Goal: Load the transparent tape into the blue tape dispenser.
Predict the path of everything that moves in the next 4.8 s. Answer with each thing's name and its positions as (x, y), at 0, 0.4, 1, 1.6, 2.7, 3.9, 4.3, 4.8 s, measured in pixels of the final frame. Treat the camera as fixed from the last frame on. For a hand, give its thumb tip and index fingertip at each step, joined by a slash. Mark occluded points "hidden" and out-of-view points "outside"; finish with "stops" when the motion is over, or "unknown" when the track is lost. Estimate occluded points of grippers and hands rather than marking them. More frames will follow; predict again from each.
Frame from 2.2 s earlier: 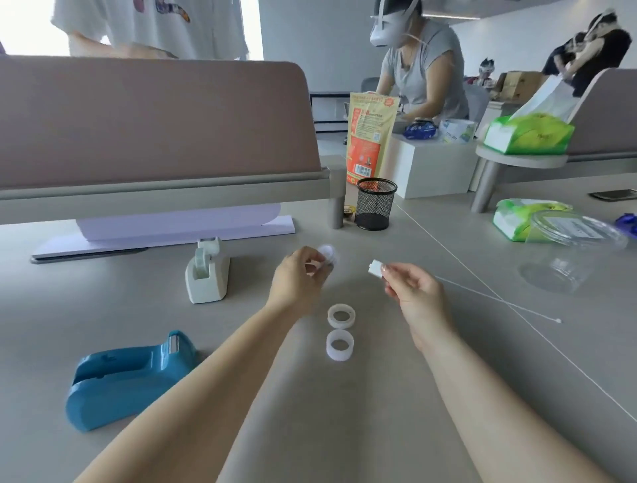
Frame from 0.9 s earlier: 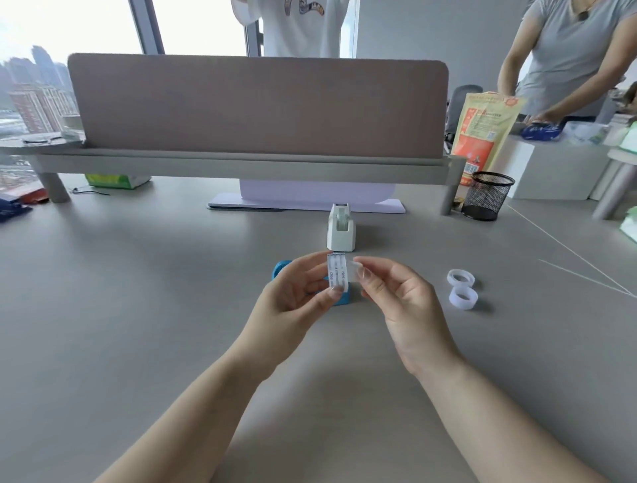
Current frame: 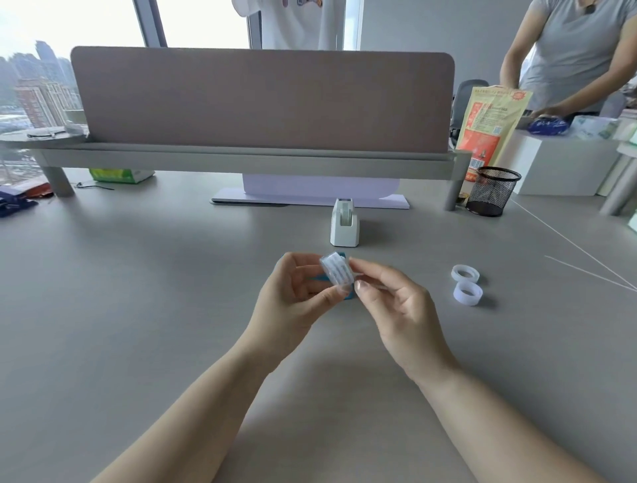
transparent tape roll: (336, 270) (345, 278) (346, 282) (345, 283) (342, 281) (300, 242) (299, 249) (297, 258)
small white tape spindle: (347, 277) (343, 283) (345, 289) (345, 292) hidden hidden hidden hidden
left hand: (346, 288)/(329, 265) (358, 301)/(339, 271) (338, 291)/(342, 276) (342, 297)/(341, 279) (330, 291)/(328, 273) (299, 247)/(299, 235) (298, 256)/(289, 243) (276, 253)/(295, 241)
right hand: (356, 283)/(345, 262) (348, 281)/(348, 273) (351, 292)/(347, 277) (349, 294)/(347, 275) (359, 273)/(354, 282) (351, 220)/(341, 228) (307, 254)/(304, 238) (300, 254)/(303, 248)

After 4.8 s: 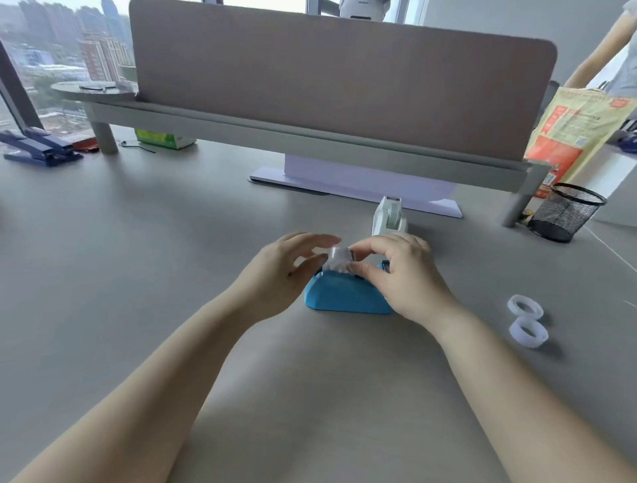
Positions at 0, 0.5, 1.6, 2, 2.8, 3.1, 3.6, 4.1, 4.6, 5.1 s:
left hand: (317, 252)/(339, 241) (318, 261)/(339, 257) (332, 290)/(328, 259) (337, 295)/(329, 255) (332, 260)/(339, 253) (333, 261)/(340, 252) (335, 263)/(340, 257) (337, 264)/(344, 256) (334, 265)/(342, 253) (335, 265)/(341, 251)
right hand: (344, 258)/(347, 250) (344, 261)/(340, 254) (352, 262)/(336, 259) (350, 263)/(334, 252) (348, 246)/(356, 258) (352, 248)/(357, 261) (350, 248)/(359, 269) (359, 248)/(359, 259) (370, 236)/(377, 257) (356, 248)/(373, 250)

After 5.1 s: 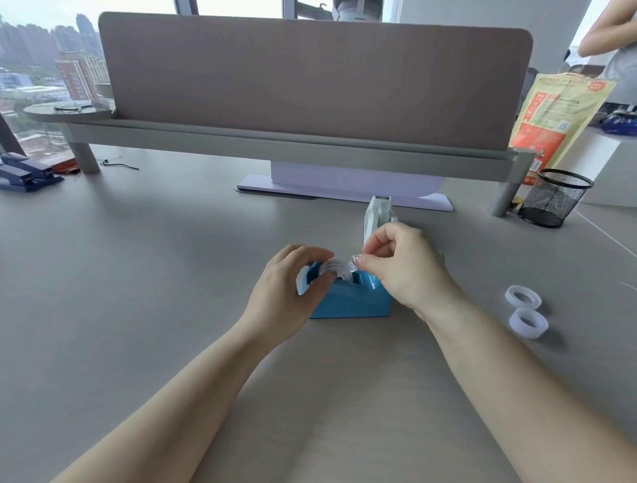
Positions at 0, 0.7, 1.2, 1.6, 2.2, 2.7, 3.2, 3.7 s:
transparent tape roll: (335, 270) (336, 271) (336, 272) (337, 272) (337, 271) (332, 272) (327, 281) (336, 222)
blue tape dispenser: (348, 296) (348, 296) (348, 296) (348, 296) (348, 296) (344, 294) (329, 295) (334, 231)
left hand: (328, 271)/(333, 256) (327, 271)/(333, 257) (325, 272)/(332, 257) (327, 270)/(332, 257) (328, 287)/(326, 258) (324, 306)/(313, 272) (307, 323)/(307, 296) (330, 250)/(321, 241)
right hand: (348, 252)/(365, 253) (392, 258)/(396, 254) (389, 268)/(397, 267) (381, 276)/(391, 274) (417, 298)/(387, 279) (410, 312)/(388, 288) (329, 325)/(331, 306) (344, 244)/(366, 260)

